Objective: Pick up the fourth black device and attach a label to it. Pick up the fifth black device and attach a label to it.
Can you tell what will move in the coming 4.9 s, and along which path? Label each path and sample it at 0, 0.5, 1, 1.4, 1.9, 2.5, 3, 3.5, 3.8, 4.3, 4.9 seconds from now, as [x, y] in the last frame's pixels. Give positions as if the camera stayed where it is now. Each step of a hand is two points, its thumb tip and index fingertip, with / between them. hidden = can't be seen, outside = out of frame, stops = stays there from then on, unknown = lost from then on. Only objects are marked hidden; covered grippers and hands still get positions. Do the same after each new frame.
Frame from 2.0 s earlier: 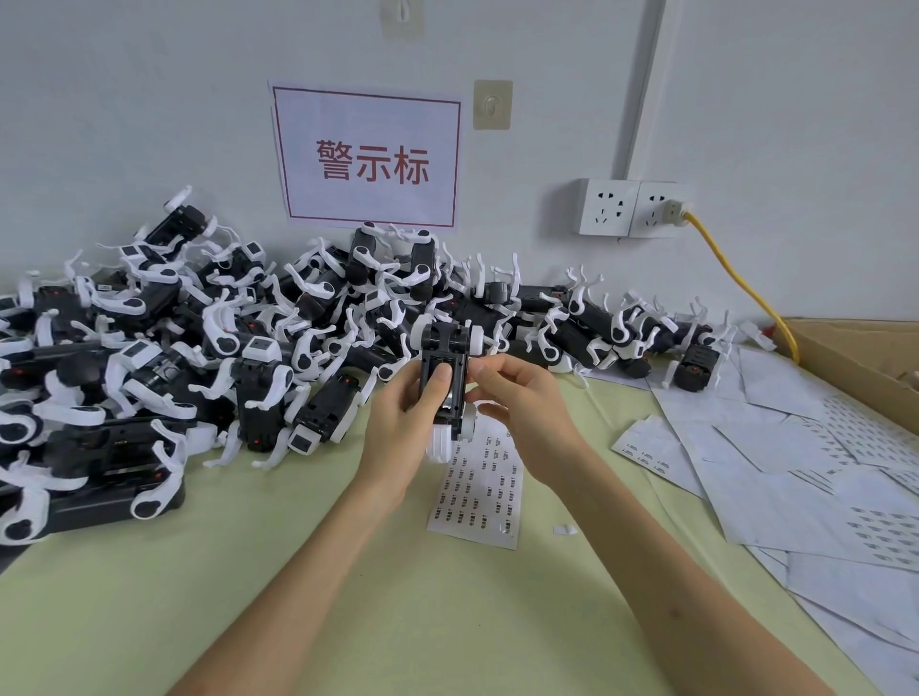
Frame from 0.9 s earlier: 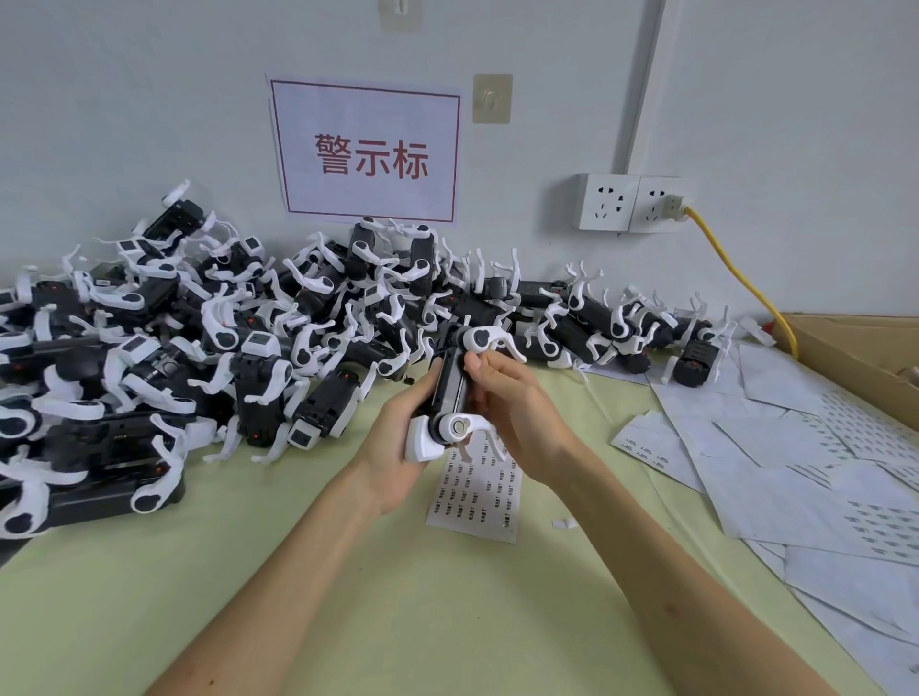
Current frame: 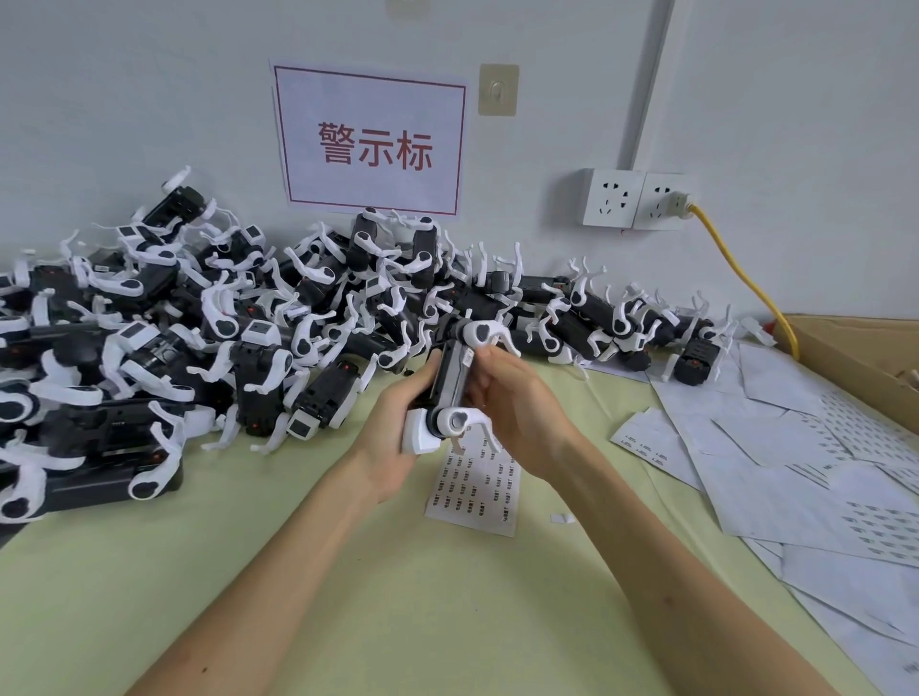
black robot dog toy with white legs: [451, 382] [454, 383] [450, 385] [444, 383] [450, 378] [450, 382] [475, 400] [492, 385] [636, 325] hidden hidden
black robot dog toy with white legs: [327, 390] [327, 390] [327, 390] [327, 390] [327, 390] [327, 390] [327, 390] [327, 390] [327, 390] [371, 361] [445, 382]
left hand: [444, 350]/[489, 364] [449, 350]/[493, 357] [445, 352]/[490, 363] [440, 346]/[483, 362] [443, 349]/[486, 375] [448, 357]/[476, 376] [466, 372]/[498, 418] [418, 369]/[440, 387] [411, 381]/[397, 362] [359, 396]/[385, 397] [385, 358]/[402, 351]
right hand: [472, 353]/[487, 386] [462, 350]/[452, 380] [463, 356]/[482, 383] [462, 355]/[479, 382] [469, 351]/[467, 368] [475, 369]/[475, 396] [522, 366]/[486, 347] [529, 369]/[512, 392] [676, 326]/[653, 345] [692, 346]/[682, 335] [490, 393]/[469, 339]

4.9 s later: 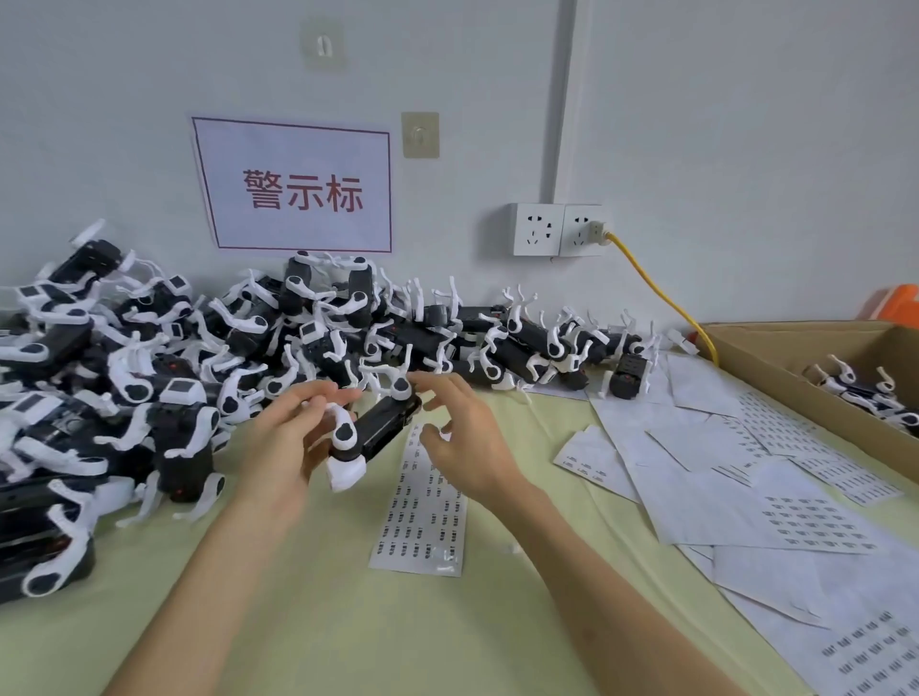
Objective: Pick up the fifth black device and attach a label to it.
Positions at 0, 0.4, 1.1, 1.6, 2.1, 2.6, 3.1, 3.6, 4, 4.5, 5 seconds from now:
black robot dog toy with white legs: [378, 426] [387, 439] [423, 355] [369, 398] [359, 401] [367, 409] [393, 431] [409, 440] [347, 395] [433, 370] [396, 405]
white label sheet: [425, 502] [425, 502] [425, 502] [425, 502] [425, 502] [425, 502] [425, 502] [425, 502] [425, 502] [440, 505] [428, 558]
left hand: [320, 404]/[337, 396] [331, 407]/[342, 394] [381, 412]/[412, 418] [367, 379]/[414, 383] [346, 377]/[413, 393] [358, 382]/[421, 402] [377, 406]/[421, 418] [390, 410]/[436, 422] [334, 380]/[389, 390] [432, 493]/[420, 454] [430, 518]/[450, 485]
right hand: [431, 429]/[406, 377] [416, 452]/[401, 369] [426, 384]/[455, 378] [407, 401]/[395, 391] [385, 418]/[378, 386] [401, 406]/[387, 393] [393, 415]/[415, 426] [413, 392]/[399, 414] [382, 423]/[380, 397] [439, 378]/[467, 357] [400, 423]/[429, 378]

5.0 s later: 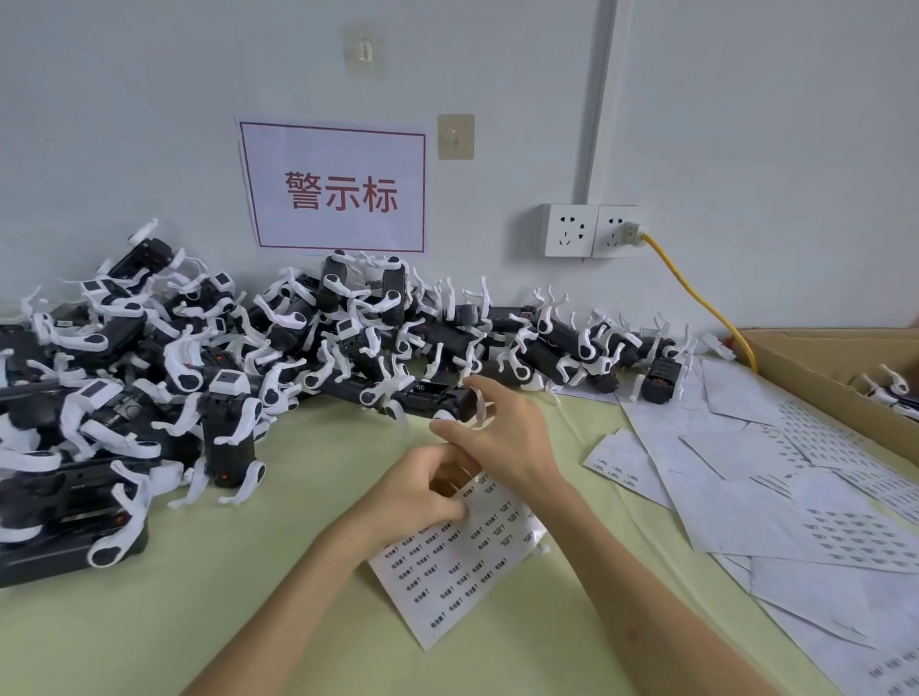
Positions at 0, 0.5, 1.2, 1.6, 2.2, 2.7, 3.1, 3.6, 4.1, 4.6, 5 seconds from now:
white label sheet: [459, 552] [459, 524] [418, 466] [424, 467] [431, 456] [462, 476] [465, 523] [465, 537] stops
small sticker label: hidden hidden hidden hidden [457, 371] [466, 368] [471, 367] [433, 400] [426, 403] [440, 416] [442, 435]
left hand: [461, 514]/[480, 482] [471, 467]/[483, 458] [417, 405]/[430, 402] [423, 413]/[433, 398] [426, 421]/[436, 383] [453, 450]/[441, 405] [468, 476]/[478, 449] [418, 407]/[431, 394] [419, 408]/[430, 398] [410, 413]/[427, 380] [383, 413]/[400, 389]
right hand: [433, 419]/[460, 376] [485, 372]/[485, 375] [427, 403]/[431, 385] [437, 397]/[437, 396] [467, 379]/[461, 380] [476, 374]/[471, 366] [482, 379]/[470, 364] [449, 402]/[438, 364] [434, 408]/[426, 405] [446, 416]/[445, 422] [432, 437]/[466, 380]

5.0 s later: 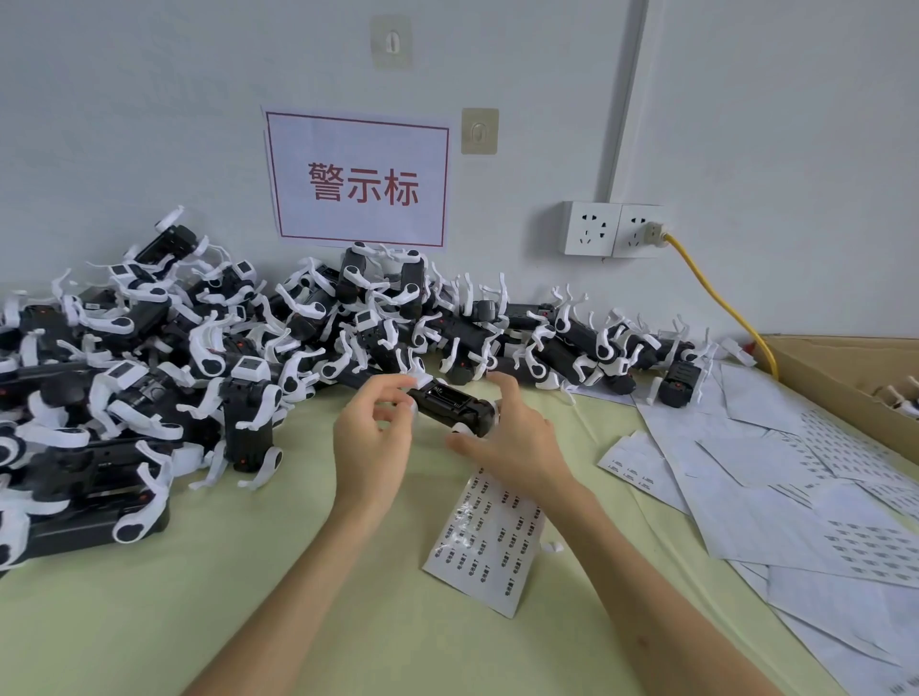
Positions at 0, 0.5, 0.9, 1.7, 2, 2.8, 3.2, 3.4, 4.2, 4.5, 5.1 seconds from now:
black robot dog toy with white legs: [451, 408] [430, 398] [406, 389] [430, 401] [433, 404] stops
small sticker label: [458, 429] [469, 400] [479, 374] [450, 392] stops
left hand: [401, 405]/[418, 382] [426, 430]/[415, 370] [402, 371]/[431, 389] [456, 425]/[454, 391] [459, 417]/[455, 393] [461, 418]/[450, 392] [461, 419]/[446, 395] [460, 417]/[444, 397] [460, 418]/[446, 397] [462, 420]/[446, 403] [460, 419]/[442, 404]
right hand: [447, 431]/[483, 375] [450, 434]/[443, 352] [486, 370]/[483, 365] [451, 392]/[451, 404] stops

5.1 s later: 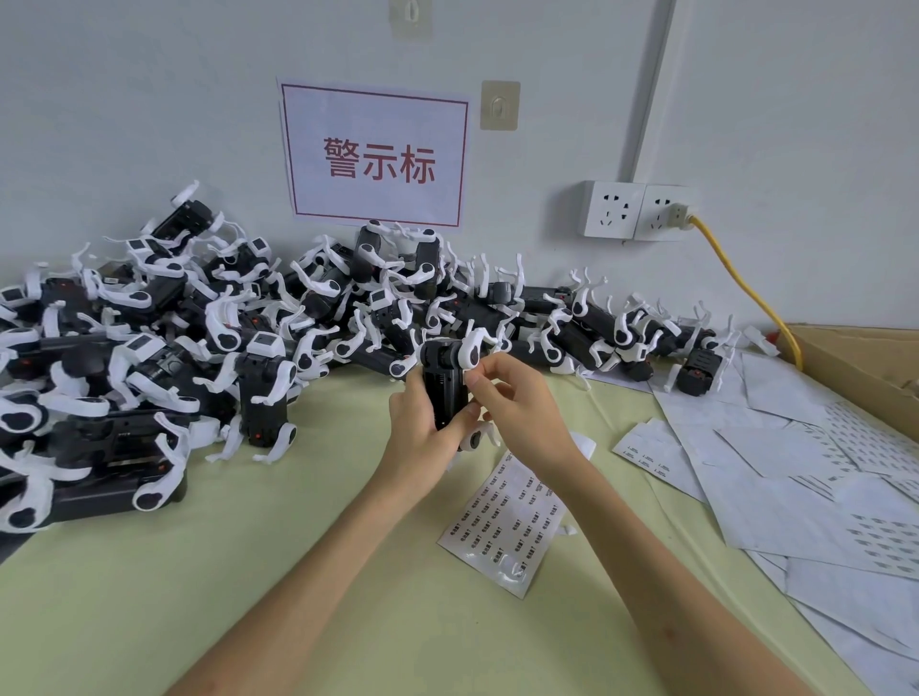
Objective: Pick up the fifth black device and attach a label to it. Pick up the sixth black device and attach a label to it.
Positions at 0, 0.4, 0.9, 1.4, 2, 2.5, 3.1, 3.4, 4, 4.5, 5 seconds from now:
black robot dog toy with white legs: [445, 390] [446, 390] [452, 391] [458, 398] [453, 404] [455, 413] [459, 430] [458, 425] [440, 418] [506, 445] outside
left hand: [474, 400]/[457, 384] [476, 398]/[457, 382] [481, 395]/[483, 369] [478, 413]/[487, 380] [472, 385]/[485, 377] [455, 380]/[487, 410] [468, 381]/[482, 422] [479, 389]/[482, 425] [452, 386]/[466, 414] [480, 397]/[491, 435] [413, 390]/[436, 401]
right hand: [471, 372]/[469, 389] [467, 373]/[468, 390] [461, 369]/[475, 392] [466, 376]/[495, 398] [467, 378]/[492, 399] [462, 387]/[488, 408] [488, 375]/[510, 397] [516, 360]/[537, 384] [509, 352]/[502, 371] [546, 432]/[538, 425] outside/[889, 318]

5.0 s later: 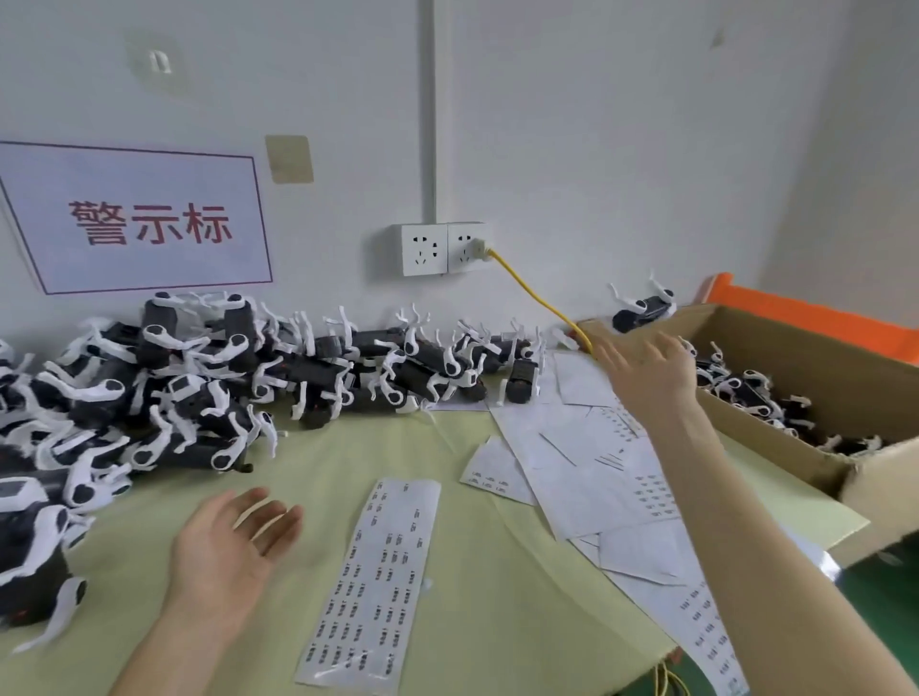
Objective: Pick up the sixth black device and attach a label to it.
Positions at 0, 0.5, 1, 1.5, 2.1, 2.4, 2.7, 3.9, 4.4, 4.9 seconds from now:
black robot dog toy with white legs: [192, 451] [192, 451] [187, 456] [225, 450] [268, 471] [274, 470] [287, 475] [312, 451] [296, 480] [286, 485]
left hand: [239, 488]/[268, 494] [270, 490]/[287, 494] [219, 503]/[231, 503] [197, 474]/[228, 466] [244, 456]/[295, 464] [256, 453]/[310, 464] [272, 457]/[322, 452] [270, 495]/[314, 474] [275, 489]/[290, 511] [265, 491]/[276, 515]
right hand: [649, 332]/[624, 327] [382, 436]/[366, 432] [230, 441]/[231, 457] [267, 390]/[267, 430] [334, 442]/[318, 446] [300, 457]/[288, 450] [295, 460]/[285, 442] [357, 407]/[339, 406] [370, 485]/[375, 463] [377, 508]/[387, 460]

